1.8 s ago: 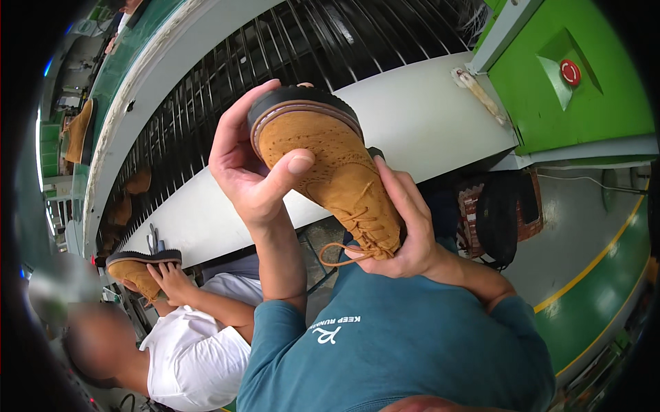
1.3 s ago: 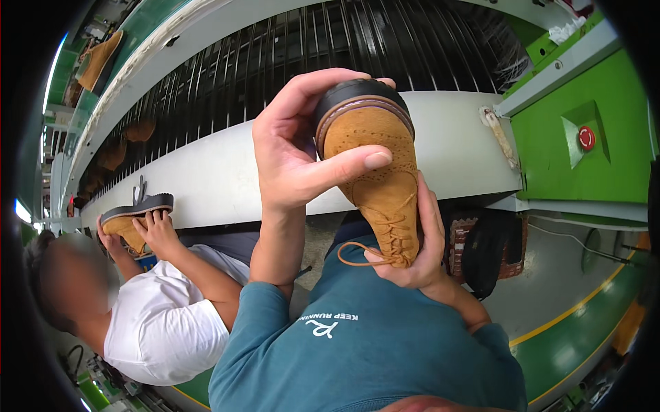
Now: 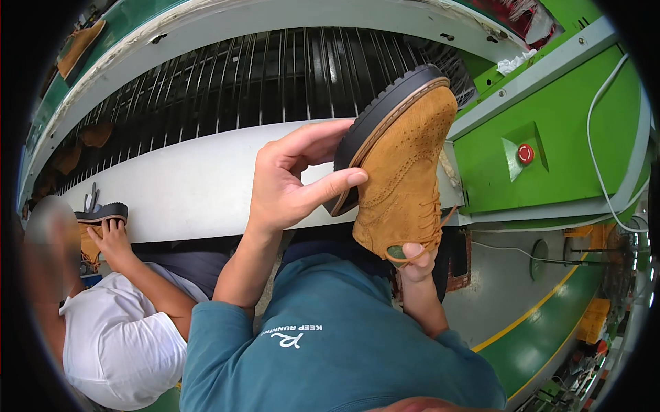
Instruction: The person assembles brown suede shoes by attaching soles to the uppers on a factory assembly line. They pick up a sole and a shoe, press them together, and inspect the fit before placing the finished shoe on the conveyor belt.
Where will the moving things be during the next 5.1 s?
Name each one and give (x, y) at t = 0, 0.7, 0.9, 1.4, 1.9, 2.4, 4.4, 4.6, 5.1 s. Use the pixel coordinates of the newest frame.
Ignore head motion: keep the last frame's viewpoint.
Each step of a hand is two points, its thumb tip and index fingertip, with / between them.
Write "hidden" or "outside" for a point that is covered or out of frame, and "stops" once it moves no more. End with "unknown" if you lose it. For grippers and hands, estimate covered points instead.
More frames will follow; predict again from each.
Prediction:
brown suede shoe with black sole: (400, 165) (385, 164) (382, 165) (384, 153) (376, 150) (369, 167) (346, 207) (345, 208) (336, 201)
left hand: (360, 178)/(353, 122) (347, 163)/(341, 121) (345, 159)/(339, 122) (334, 150)/(331, 126) (323, 155)/(325, 143) (322, 146)/(321, 139) (314, 233)/(304, 189) (319, 235)/(307, 185) (319, 220)/(310, 168)
right hand: (405, 246)/(405, 186) (412, 232)/(401, 182) (411, 230)/(399, 182) (399, 220)/(401, 179) (408, 203)/(404, 154) (424, 171)/(390, 152) (388, 235)/(360, 192) (386, 232)/(362, 192) (382, 217)/(356, 174)

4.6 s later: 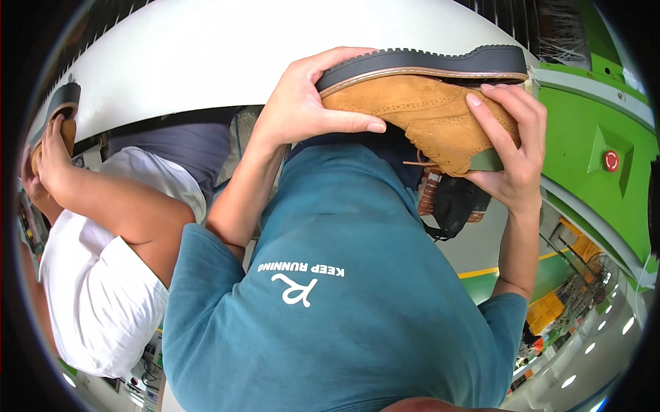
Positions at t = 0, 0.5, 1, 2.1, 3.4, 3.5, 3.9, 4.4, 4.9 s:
brown suede shoe with black sole: (428, 105) (423, 91) (433, 90) (473, 95) (493, 8) (497, 12) (482, 14) (512, 40) (513, 47)
left hand: (377, 128)/(375, 53) (389, 109)/(399, 32) (380, 106)/(404, 38) (407, 115)/(446, 33) (496, 52)/outside (496, 54)/outside (463, 45)/outside (500, 88)/outside (475, 99)/outside
right hand: (462, 155)/(470, 98) (467, 136)/(471, 71) (469, 142)/(472, 75) (498, 169)/(510, 107) unknown

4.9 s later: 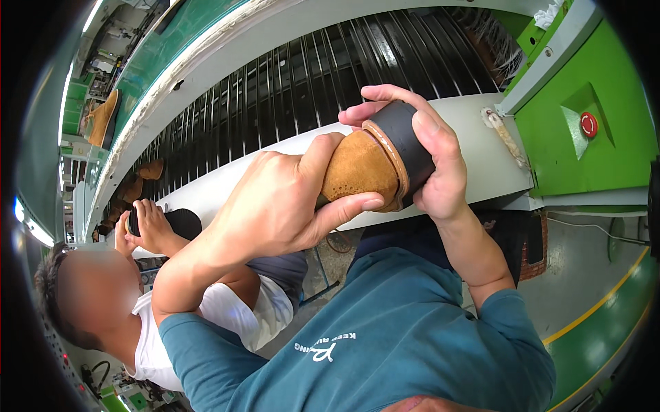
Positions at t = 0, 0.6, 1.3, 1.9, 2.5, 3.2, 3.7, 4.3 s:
brown suede shoe with black sole: (373, 163) (371, 159) (380, 149) (416, 241) (388, 155) (407, 224) (356, 190) (365, 184)
left hand: (366, 207)/(333, 141) (367, 206)/(335, 140) (384, 182)/(345, 136) (412, 279)/(386, 220) (397, 166)/(358, 128) (415, 258)/(388, 187) (354, 227)/(341, 167) (333, 171)/(332, 150)
right hand: (429, 113)/(370, 90) (428, 106)/(369, 87) (417, 99)/(373, 81) (477, 260)/(425, 167) (407, 102)/(385, 69) (435, 204)/(424, 194) (363, 215)/(359, 208) (396, 200)/(379, 134)

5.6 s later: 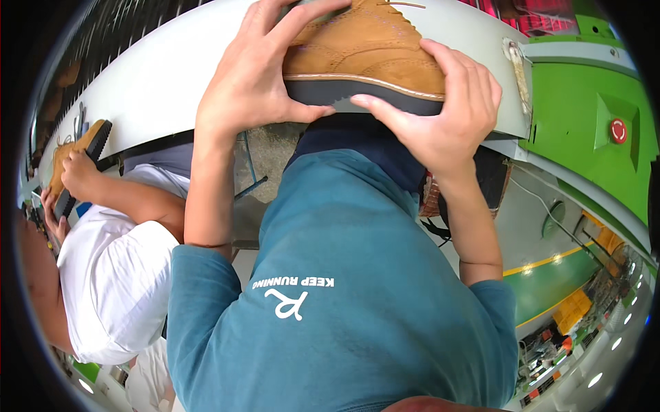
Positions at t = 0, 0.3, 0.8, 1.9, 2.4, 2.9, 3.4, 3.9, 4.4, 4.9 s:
brown suede shoe with black sole: (361, 57) (390, 65) (407, 64) (360, 32) (342, 47) (347, 45) (364, 34) (379, 36) (403, 21) (367, 25)
left hand: (338, 102)/(353, 2) (409, 108)/(435, 32) (405, 115)/(433, 44) outside outside/(259, 10) outside (351, 81)/outside (366, 91)/outside (369, 88)/outside (397, 105)/outside
right hand: (374, 95)/(428, 37) (415, 122)/(450, 58) (416, 117)/(448, 64) (442, 32)/(442, 12) (414, 39)/(424, 14) (400, 40)/(418, 13) (370, 72)/outside (376, 76)/(438, 11) (400, 98)/outside (374, 112)/outside

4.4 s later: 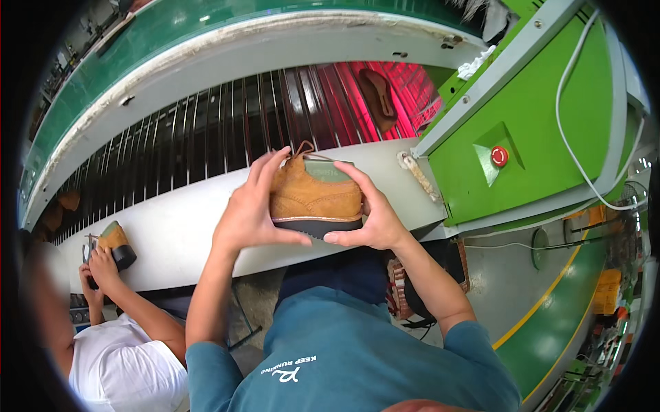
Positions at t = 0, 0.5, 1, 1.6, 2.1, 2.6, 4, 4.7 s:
brown suede shoe with black sole: (315, 196) (292, 214) (277, 217) (268, 225) (322, 220) (273, 235) (286, 206) (304, 203)
left hand: (310, 243)/(293, 154) (325, 249)/(315, 165) (312, 240)/(252, 196) (319, 249)/(298, 227) (275, 241)/(250, 210) (180, 208)/(222, 204) (247, 110)/(274, 125) (280, 96)/(304, 132)
right hand: (329, 244)/(336, 164) (311, 258)/(303, 166) (288, 255)/(302, 168) (314, 269)/(305, 206) (361, 232)/(363, 210) (358, 241)/(353, 211) (314, 269)/(321, 237) (318, 178)/(352, 178)

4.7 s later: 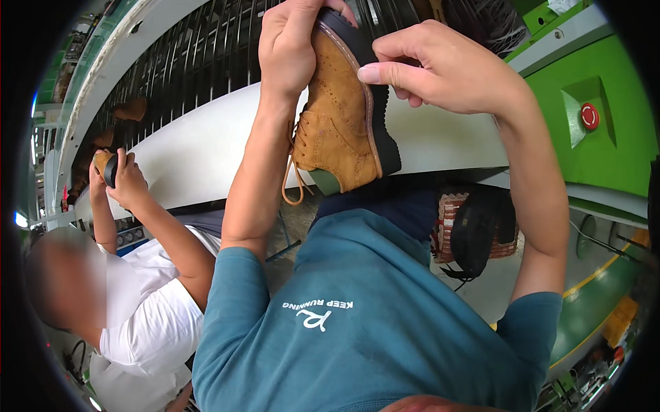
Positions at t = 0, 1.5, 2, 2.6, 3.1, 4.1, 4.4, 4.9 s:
brown suede shoe with black sole: (340, 108) (340, 103) (398, 89) hidden hidden hidden hidden hidden
left hand: outside/(347, 22) (246, 15)/(302, 12) (380, 233)/(345, 121) unknown
right hand: (362, 77)/(410, 84) (351, 98)/(355, 78) (441, 107)/(387, 80) unknown

